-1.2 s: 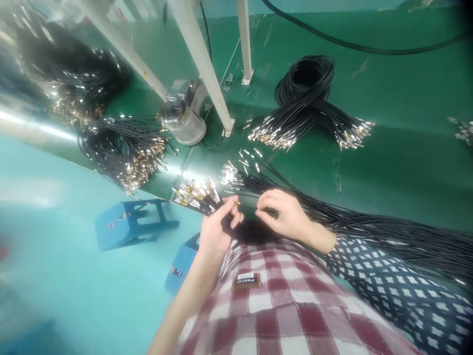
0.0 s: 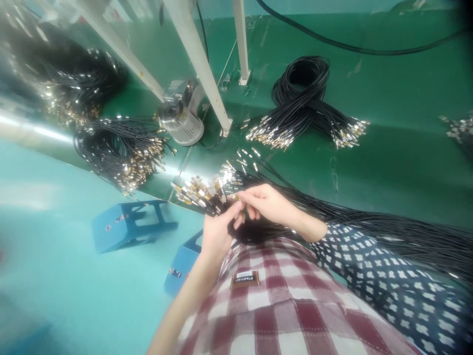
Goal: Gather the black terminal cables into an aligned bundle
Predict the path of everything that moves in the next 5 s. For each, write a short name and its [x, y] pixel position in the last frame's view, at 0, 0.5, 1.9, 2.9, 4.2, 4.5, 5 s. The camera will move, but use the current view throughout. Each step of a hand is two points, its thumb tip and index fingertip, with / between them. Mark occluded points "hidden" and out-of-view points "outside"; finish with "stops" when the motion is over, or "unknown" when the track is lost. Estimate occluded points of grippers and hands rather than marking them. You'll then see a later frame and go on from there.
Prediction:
black cable with metal terminal: hidden hidden [251, 211] [235, 200] hidden hidden hidden
black cable with metal terminal: hidden hidden hidden hidden [267, 214] [256, 214] hidden
left hand: [243, 202]/[238, 204] [242, 202]/[239, 194] [238, 201]/[231, 204] [235, 202]/[235, 198] [228, 204]/[228, 212] [240, 201]/[234, 202] [234, 201]/[229, 205]
right hand: [234, 193]/[243, 212] [253, 200]/[254, 212] [261, 221]/[264, 221] [234, 205]/[235, 218] [266, 210]/[266, 215] [264, 221]/[267, 229] [285, 231]/[289, 232]

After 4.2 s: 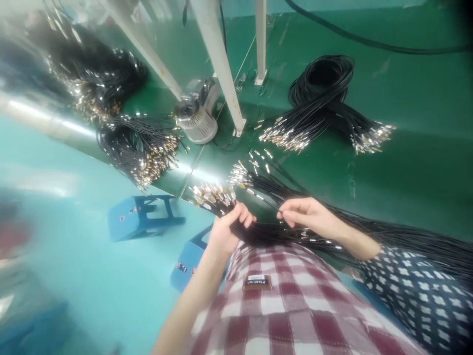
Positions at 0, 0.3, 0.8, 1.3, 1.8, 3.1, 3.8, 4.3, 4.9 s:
bundle of black terminal cables: [226, 210] [231, 207] [226, 207] [228, 206] [222, 207] [228, 215] [232, 219] stops
black cable with metal terminal: [282, 219] [270, 217] hidden hidden hidden hidden hidden hidden hidden
black cable with metal terminal: hidden hidden [302, 236] [250, 212] hidden hidden hidden hidden hidden
black cable with metal terminal: hidden hidden hidden hidden [269, 188] [266, 219] [263, 223] stops
left hand: [242, 205]/[242, 214] [255, 204]/[248, 204] [248, 203]/[242, 206] [247, 202]/[248, 197] [236, 201]/[234, 215] [252, 214]/[253, 208] [257, 216]/[255, 216] [259, 219]/[257, 219] [258, 220]/[259, 216]
right hand: [282, 214]/[279, 220] [279, 225]/[280, 234] [298, 237]/[302, 238] [258, 213]/[262, 227] [269, 188]/[269, 189] [268, 227]/[271, 230] [265, 227]/[266, 233] [264, 229]/[265, 237] [264, 225]/[269, 237]

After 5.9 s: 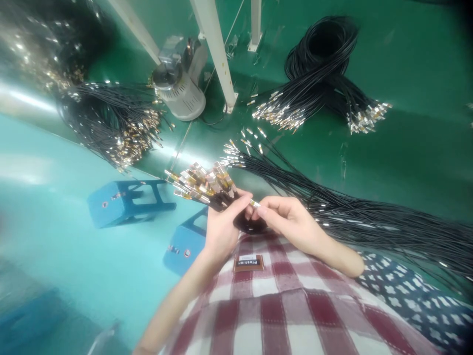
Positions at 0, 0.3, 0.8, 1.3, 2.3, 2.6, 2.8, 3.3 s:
bundle of black terminal cables: [222, 200] [223, 200] [223, 200] [225, 201] [225, 193] [228, 196] [228, 197] [230, 193]
left hand: [250, 197]/[247, 200] [252, 198]/[250, 200] [252, 198]/[251, 200] [253, 196]/[248, 215] [251, 189]/[245, 207] [254, 191]/[247, 210] stops
right hand: [255, 208]/[256, 225] [256, 207]/[255, 223] [256, 206]/[258, 223] [259, 206]/[262, 223] [257, 201]/[258, 219] [258, 202]/[264, 220] [257, 202]/[267, 222] [264, 198]/[260, 218]

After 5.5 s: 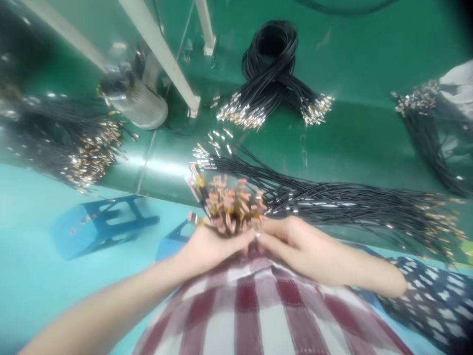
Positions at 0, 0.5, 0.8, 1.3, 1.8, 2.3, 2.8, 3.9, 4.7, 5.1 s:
bundle of black terminal cables: [229, 219] [208, 189] [202, 190] [206, 199] [206, 207] [205, 203] [202, 197] [196, 196] [207, 202] [207, 203]
black cable with metal terminal: [258, 235] [246, 199] [233, 193] [234, 201] [237, 209] [240, 202] [242, 203] [239, 208] [244, 223] [246, 224]
left hand: [256, 231]/[246, 244] [235, 193]/[235, 202] [234, 194]/[229, 198] [236, 195]/[231, 208] [238, 203]/[233, 210] [238, 202]/[235, 198] [237, 199]/[234, 194] [227, 196]/[226, 193] [239, 206]/[237, 204] [240, 206]/[238, 203]
right hand: [259, 239]/[266, 258] [251, 208]/[254, 228] [231, 201]/[234, 220] [232, 207]/[236, 228] [235, 214]/[238, 235] [239, 206]/[249, 229] [244, 206]/[260, 226] [243, 213]/[264, 229] [247, 218]/[247, 226] [243, 219]/[243, 225]

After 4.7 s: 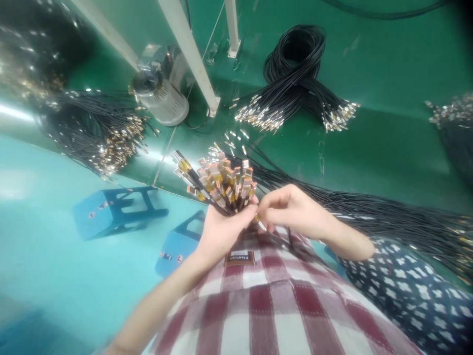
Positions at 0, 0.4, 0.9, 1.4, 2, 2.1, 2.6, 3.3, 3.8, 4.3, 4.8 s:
bundle of black terminal cables: [225, 200] [226, 201] [221, 200] [219, 203] [218, 207] [218, 207] [220, 205] [222, 203] [220, 200] [220, 200] [217, 196]
black cable with metal terminal: [261, 225] [263, 226] [261, 210] [264, 209] [263, 217] [263, 217] [263, 216] [260, 214] [258, 211] [259, 215] [262, 210]
left hand: [256, 207]/[255, 205] [258, 207]/[256, 204] [252, 202]/[251, 197] [253, 208]/[251, 200] [254, 215]/[254, 223] [256, 216]/[255, 225] [254, 206]/[249, 215] [256, 208]/[251, 213] [252, 205]/[248, 209] [252, 205]/[247, 211] [247, 199]/[243, 203]
right hand: [265, 220]/[265, 228] [260, 221]/[260, 227] [262, 216]/[260, 222] [269, 213]/[263, 224] [266, 218]/[268, 222] [265, 220]/[269, 223] [272, 216]/[274, 222] [254, 220]/[263, 221] [260, 211]/[273, 202] [271, 215]/[271, 227] [270, 211]/[272, 209]

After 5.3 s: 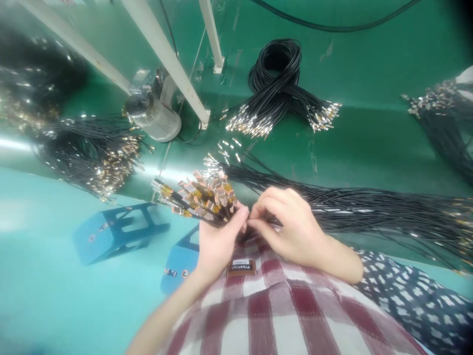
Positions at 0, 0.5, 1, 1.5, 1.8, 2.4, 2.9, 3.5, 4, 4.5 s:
bundle of black terminal cables: [214, 209] [220, 217] [227, 219] [221, 213] [221, 210] [227, 216] [222, 211] [223, 214] [224, 217] [221, 218]
black cable with metal terminal: [249, 221] [259, 226] [267, 227] [264, 221] [258, 222] [269, 220] [259, 217] [269, 225] [268, 229] [266, 222]
left hand: [245, 209]/[242, 217] [255, 217]/[251, 226] [261, 222]/[258, 234] [254, 213]/[249, 225] [255, 213]/[250, 221] [260, 217]/[258, 229] [256, 212]/[252, 221] [259, 216]/[257, 228] [263, 222]/[259, 232] [262, 223]/[260, 224]
right hand: [253, 219]/[257, 222] [258, 230]/[269, 233] [270, 233]/[278, 235] [270, 229]/[274, 225] [261, 227]/[267, 226] [274, 205]/[275, 212] [262, 219]/[265, 221] [263, 214]/[267, 223] [265, 229]/[273, 232] [264, 226]/[269, 231]

